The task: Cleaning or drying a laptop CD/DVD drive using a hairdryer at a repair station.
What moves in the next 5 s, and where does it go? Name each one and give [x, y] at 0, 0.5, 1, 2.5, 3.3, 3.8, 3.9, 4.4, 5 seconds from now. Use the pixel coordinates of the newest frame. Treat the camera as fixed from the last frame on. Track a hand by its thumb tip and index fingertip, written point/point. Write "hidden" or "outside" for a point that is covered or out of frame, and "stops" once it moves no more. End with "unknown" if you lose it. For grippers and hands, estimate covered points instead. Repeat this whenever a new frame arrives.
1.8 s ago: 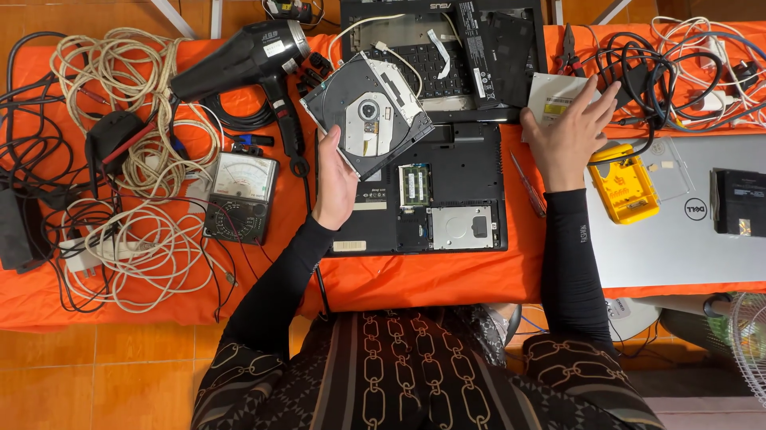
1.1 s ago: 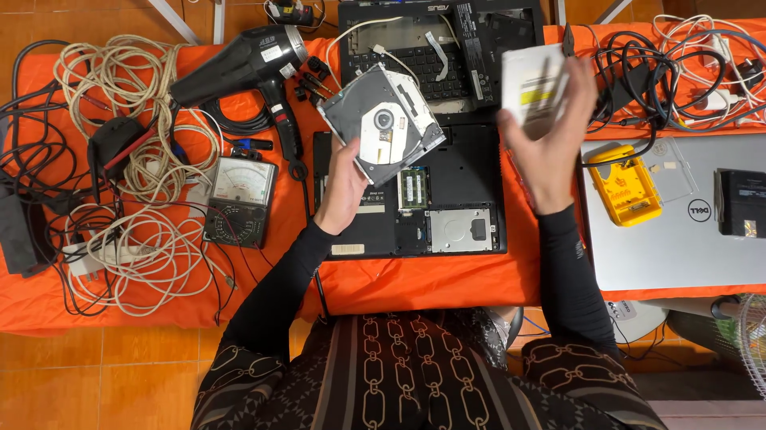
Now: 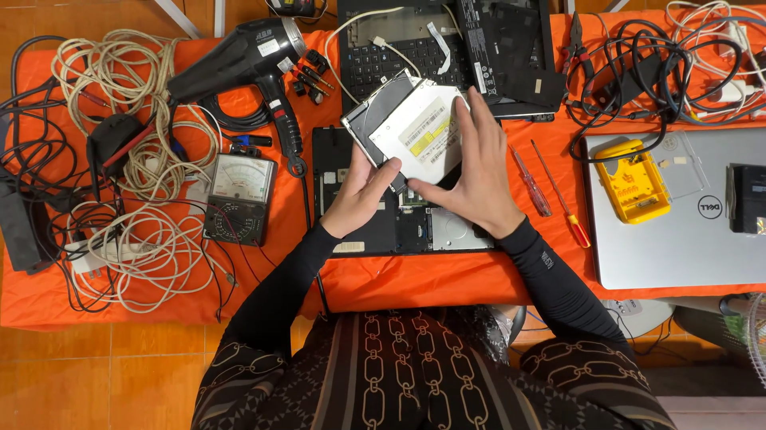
black and silver laptop DVD drive body: [383, 116] [386, 120] [393, 127] [409, 135] [412, 140] [415, 143] [414, 146] [398, 176] [395, 179]
silver drive cover with yellow label: [421, 133] [419, 136] [425, 139] [430, 150] [431, 153] [431, 156] [431, 158] [418, 181] [414, 184]
left hand: [395, 164]/[382, 118] [397, 168]/[388, 124] [403, 176]/[396, 130] [406, 188]/[415, 152] [407, 195]/[418, 174] [411, 202]/[414, 154] [415, 207]/[408, 139] [411, 240]/[404, 140] [411, 245]/[394, 130]
right hand: [412, 183]/[461, 100] [409, 191]/[458, 101] [410, 183]/[460, 104] [410, 195]/[455, 114] [409, 197]/[455, 116] [410, 204]/[453, 117] [410, 205]/[451, 118] [409, 232]/[425, 142] [410, 240]/[417, 148]

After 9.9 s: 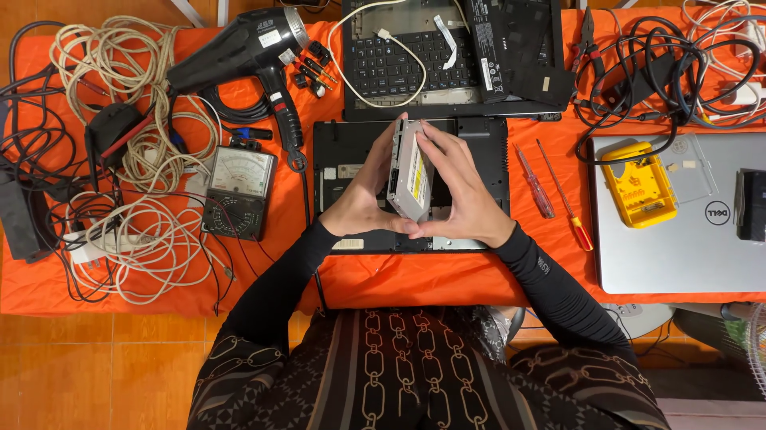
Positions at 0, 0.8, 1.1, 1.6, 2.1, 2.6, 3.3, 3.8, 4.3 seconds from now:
black and silver laptop DVD drive body: [397, 166] [386, 186] [385, 185] [384, 182] [389, 175] [389, 178] stops
left hand: [413, 236]/[397, 118] [374, 185]/[412, 163] [376, 182]/[418, 164] [378, 177]/[418, 166] [377, 176]/[420, 164] [376, 176]/[420, 156] [378, 180]/[423, 165] [378, 173]/[424, 166] [374, 174]/[415, 167]

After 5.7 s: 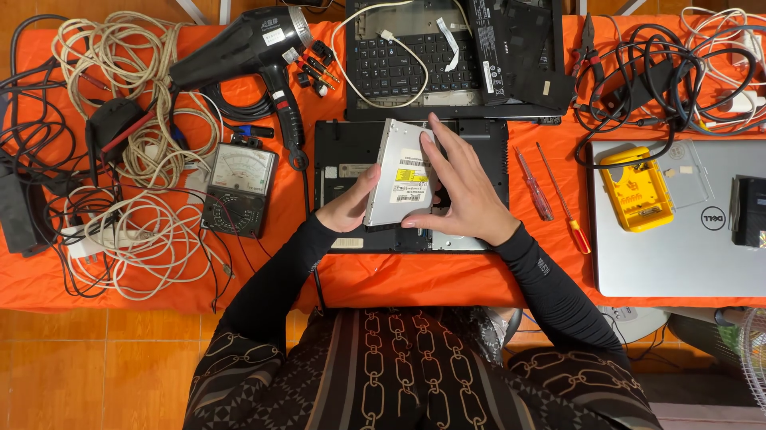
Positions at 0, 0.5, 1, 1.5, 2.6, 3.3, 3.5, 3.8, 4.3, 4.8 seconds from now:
black and silver laptop DVD drive body: [383, 174] [383, 174] [383, 175] [383, 175] [377, 169] [429, 157] [439, 145] [437, 139] [433, 123] [427, 126]
silver drive cover with yellow label: [405, 176] [405, 175] [405, 176] [405, 176] [378, 167] [430, 154] [440, 142] [438, 135] [437, 120] [430, 124]
left hand: [373, 163]/[423, 157] [372, 164]/[421, 157] [371, 165]/[421, 157] [369, 164]/[420, 157] [310, 160]/[412, 138] [377, 160]/[408, 164] [408, 173]/[422, 151] [413, 164]/[420, 134] [401, 157]/[405, 125] [396, 151]/[407, 139]

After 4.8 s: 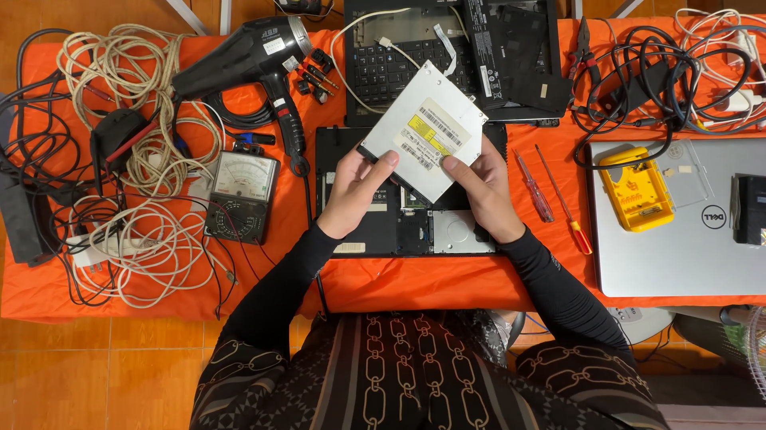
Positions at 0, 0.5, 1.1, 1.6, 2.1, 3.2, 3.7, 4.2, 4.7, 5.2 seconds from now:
black and silver laptop DVD drive body: [421, 134] [418, 137] [420, 131] [417, 132] [417, 135] [402, 163] [398, 196] [392, 197] [388, 184] [389, 185]
silver drive cover with yellow label: [425, 131] [420, 134] [423, 129] [420, 131] [422, 133] [418, 169] [415, 199] [410, 199] [408, 187] [409, 188]
left hand: [392, 158]/[402, 147] [398, 164]/[402, 143] [399, 164]/[402, 144] [393, 159]/[401, 142] [399, 164]/[401, 138] [404, 179]/[409, 141] [383, 190]/[406, 152] [386, 188]/[420, 189] [380, 168]/[428, 171] [380, 172]/[422, 172]
right hand: [448, 162]/[447, 128] [440, 168]/[438, 138] [446, 163]/[439, 138] [446, 163]/[435, 144] [437, 169]/[430, 152] [403, 221]/[426, 133] [400, 248]/[414, 164] [396, 251]/[408, 165] [398, 245]/[403, 157] [399, 245]/[404, 158]

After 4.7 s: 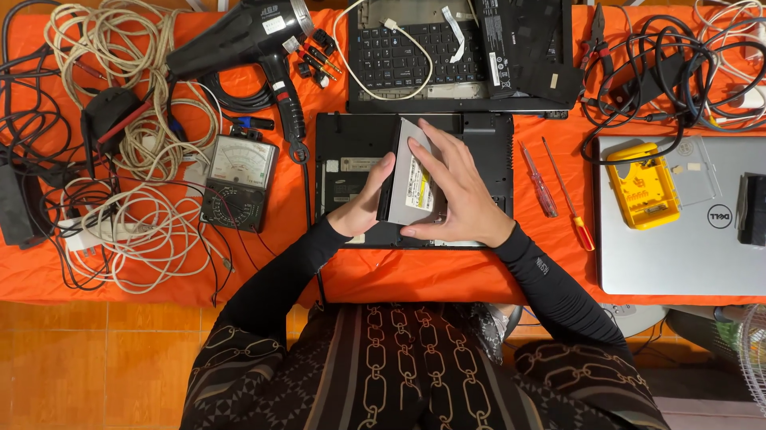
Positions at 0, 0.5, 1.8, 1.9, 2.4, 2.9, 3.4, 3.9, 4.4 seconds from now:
left hand: [386, 154]/[434, 158] [386, 158]/[429, 159] [373, 156]/[422, 155] [372, 155]/[421, 155] [371, 156]/[420, 156] [369, 155]/[419, 153] [371, 155]/[420, 152] [367, 154]/[417, 139] [366, 157]/[415, 142]

